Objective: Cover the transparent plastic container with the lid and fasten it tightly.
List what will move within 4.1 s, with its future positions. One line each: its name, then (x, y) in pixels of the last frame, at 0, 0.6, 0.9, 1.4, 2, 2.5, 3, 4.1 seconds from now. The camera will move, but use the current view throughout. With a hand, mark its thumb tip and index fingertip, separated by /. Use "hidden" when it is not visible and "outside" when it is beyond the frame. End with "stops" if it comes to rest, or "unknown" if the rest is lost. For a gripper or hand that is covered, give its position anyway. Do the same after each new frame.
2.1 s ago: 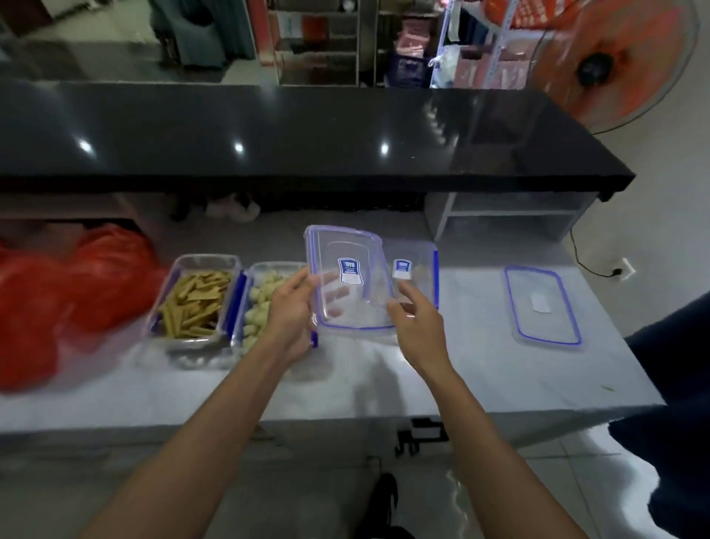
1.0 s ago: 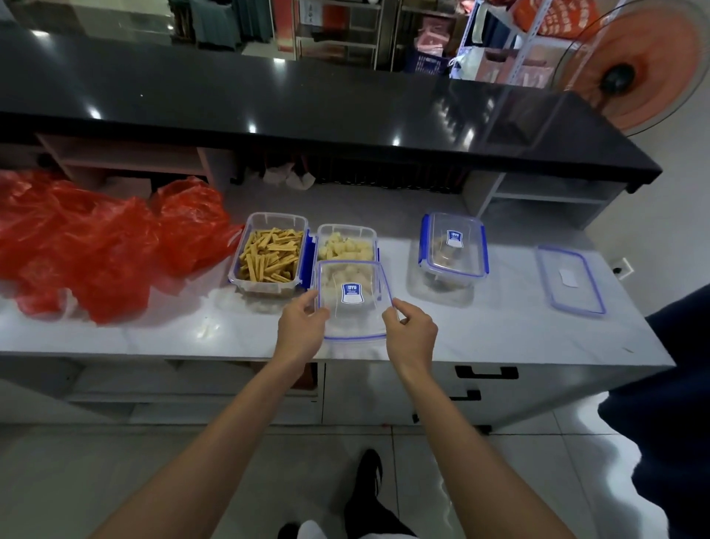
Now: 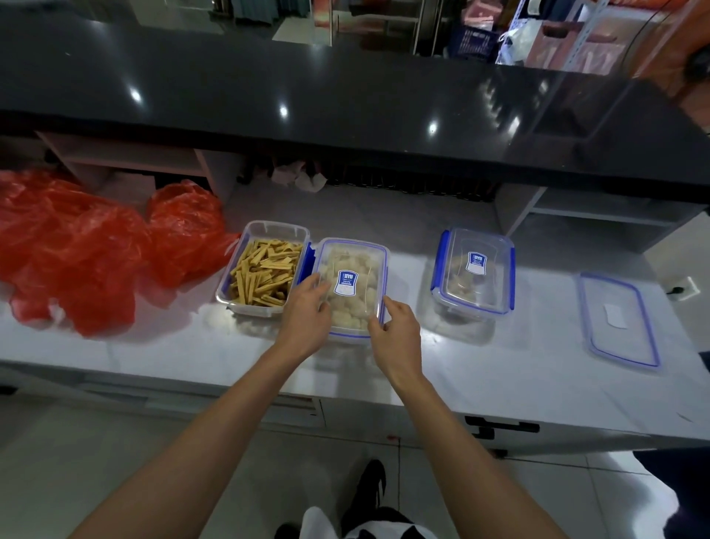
clear lid with blue rim: (348, 288) (367, 281) (365, 280) (365, 279) (365, 280) (368, 282) (372, 274) (373, 273)
clear container of pale food chunks: (348, 292) (368, 287) (367, 286) (366, 286) (364, 287) (367, 289) (370, 281) (373, 283)
left hand: (322, 302)/(326, 278) (343, 290)/(342, 273) (343, 286)/(341, 268) (340, 285)/(338, 266) (342, 284)/(335, 268) (342, 285)/(335, 268) (353, 281)/(355, 267) (615, 353)/(611, 349)
right hand: (370, 311)/(375, 297) (398, 300)/(398, 286) (399, 297)/(394, 289) (396, 291)/(390, 282) (396, 294)/(412, 290) (397, 299)/(402, 296) (400, 294)/(407, 285) (666, 358)/(658, 351)

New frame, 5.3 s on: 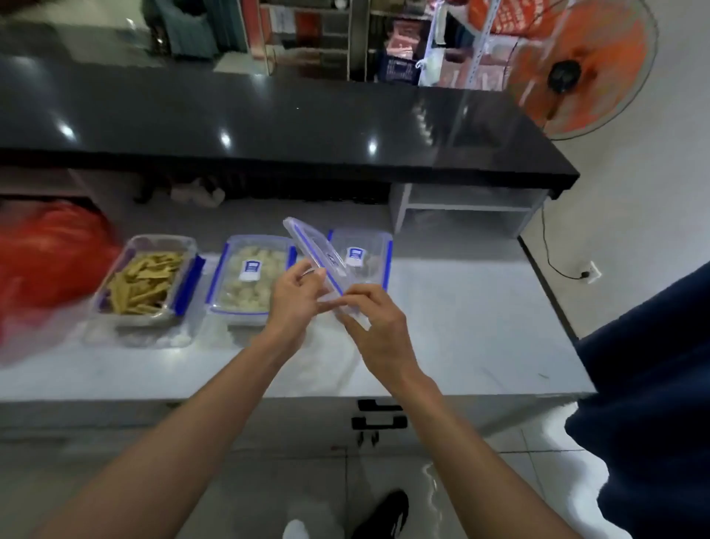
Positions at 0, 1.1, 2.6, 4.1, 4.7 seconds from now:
clear lid with blue rim: (322, 264) (114, 302) (69, 321) (104, 272) (123, 269)
left hand: (320, 272)/(331, 267) (86, 311)/(100, 292) (51, 316)/(73, 298) (88, 278)/(108, 270) (108, 276)/(117, 255)
right hand: (341, 314)/(341, 298) (158, 301)/(176, 282) (122, 331)/(134, 309) (153, 282)/(153, 274) (164, 278)/(176, 265)

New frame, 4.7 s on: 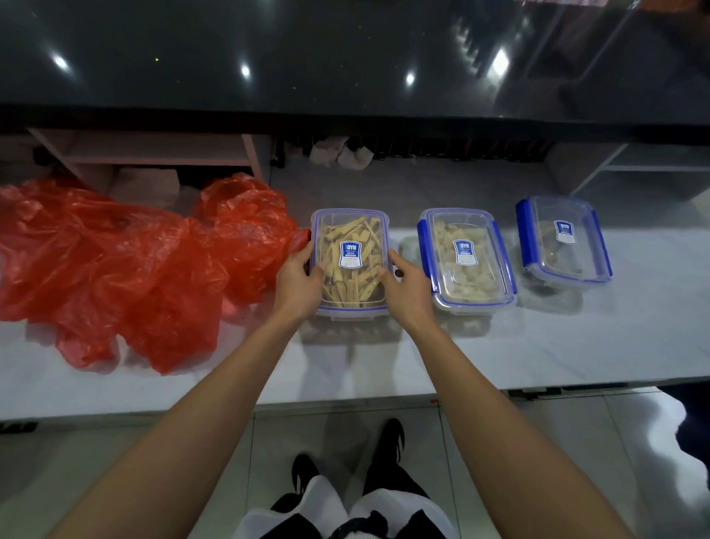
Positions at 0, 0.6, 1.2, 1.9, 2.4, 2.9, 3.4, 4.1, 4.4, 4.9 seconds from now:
clear lid with blue rim: (351, 259) (352, 267) (356, 289) (371, 302) (368, 295) (368, 293) (367, 292) (364, 295) (363, 296) (363, 301)
clear container of yellow food sticks: (351, 266) (353, 272) (359, 291) (373, 304) (371, 300) (371, 298) (370, 298) (368, 300) stops
red plastic bag: (246, 231) (246, 231) (246, 231) (254, 229) (261, 220) (251, 234) (247, 233) stops
left hand: (318, 265)/(316, 239) (320, 271)/(317, 263) (320, 292)/(323, 281) (325, 278)/(338, 270) (326, 264)/(321, 238) (321, 275)/(332, 288) (313, 265)/(317, 253) (317, 284)/(323, 282) (323, 291)/(320, 277) (333, 309)/(331, 287)
right hand: (386, 267)/(387, 249) (384, 277)/(390, 276) (390, 302)/(391, 295) (405, 314)/(408, 303) (404, 303)/(408, 293) (413, 295)/(407, 294) (412, 294)/(407, 293) (409, 293)/(404, 290) (407, 294)/(403, 292) (395, 310)/(400, 292)

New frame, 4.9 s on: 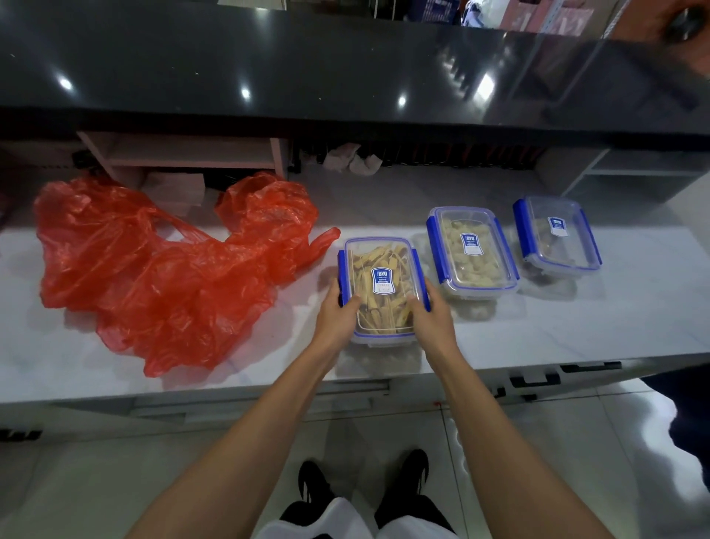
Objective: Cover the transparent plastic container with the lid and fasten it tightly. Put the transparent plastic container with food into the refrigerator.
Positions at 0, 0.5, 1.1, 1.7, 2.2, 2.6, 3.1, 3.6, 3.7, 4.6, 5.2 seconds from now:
clear lid with blue rim: (383, 286) (628, 295) outside outside outside outside outside outside hidden hidden outside
clear container of yellow food sticks: (383, 292) (624, 304) outside outside outside outside outside outside outside hidden outside
left hand: (357, 293)/(353, 274) (538, 273)/(528, 241) outside outside outside outside outside outside outside outside outside
right hand: (413, 293)/(416, 278) (604, 310)/(605, 290) outside outside outside outside outside unknown

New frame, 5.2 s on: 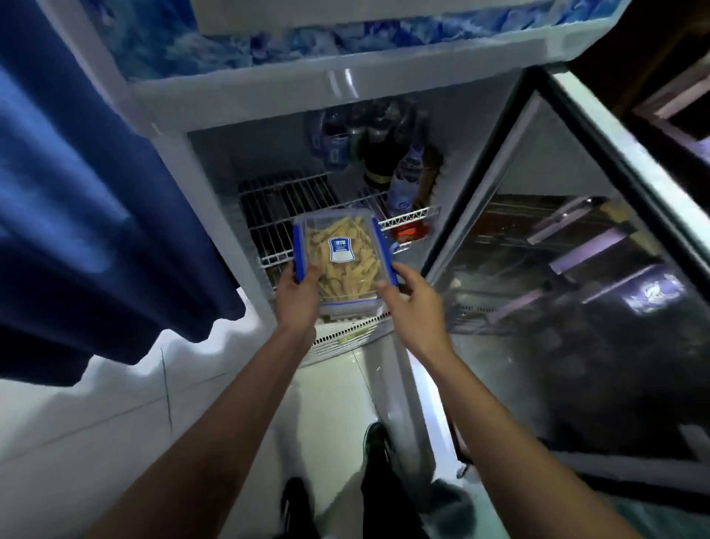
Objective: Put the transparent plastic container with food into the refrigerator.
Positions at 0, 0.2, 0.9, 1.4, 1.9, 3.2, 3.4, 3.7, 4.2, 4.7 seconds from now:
clear lid with blue rim: (343, 256) (335, 226) (304, 188) (297, 171) (280, 156) stops
clear container of yellow food sticks: (343, 263) (336, 233) (304, 195) (298, 177) (282, 163) stops
left hand: (319, 262)/(314, 256) (317, 236)/(312, 236) (286, 220)/(293, 215) (294, 208)/(292, 180) (279, 193)/(273, 163) (6, 503)/outside outside unknown
right hand: (381, 279)/(391, 260) (368, 241)/(371, 227) (327, 197)/(326, 198) (337, 194)/(322, 181) (314, 180)/(301, 157) (73, 436)/(30, 417) outside unknown

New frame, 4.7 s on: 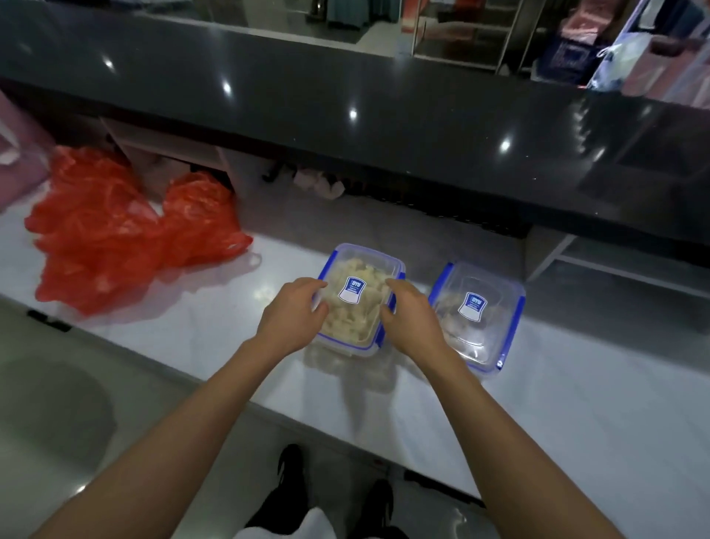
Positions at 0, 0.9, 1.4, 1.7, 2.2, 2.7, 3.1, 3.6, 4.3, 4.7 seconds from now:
clear lid with blue rim: (355, 296) (381, 285) outside outside hidden hidden hidden hidden hidden hidden
clear container of pale food chunks: (355, 303) (379, 293) outside outside hidden hidden hidden hidden hidden hidden
left hand: (323, 304)/(323, 283) (351, 269)/(354, 246) (541, 504)/(545, 437) outside unknown
right hand: (387, 306)/(387, 285) (389, 288)/(417, 278) outside outside unknown

